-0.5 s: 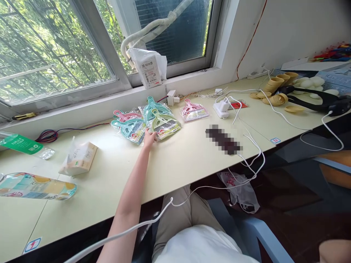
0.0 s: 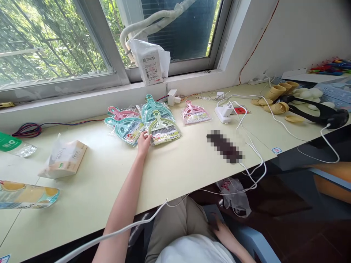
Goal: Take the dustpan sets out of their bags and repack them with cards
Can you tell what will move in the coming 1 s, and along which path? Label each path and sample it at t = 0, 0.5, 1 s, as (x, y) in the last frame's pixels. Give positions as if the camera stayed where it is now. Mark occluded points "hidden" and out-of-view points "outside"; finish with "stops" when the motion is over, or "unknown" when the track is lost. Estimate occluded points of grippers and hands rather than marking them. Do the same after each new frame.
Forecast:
light green dustpan set in bag: (163, 129) (162, 130) (158, 120)

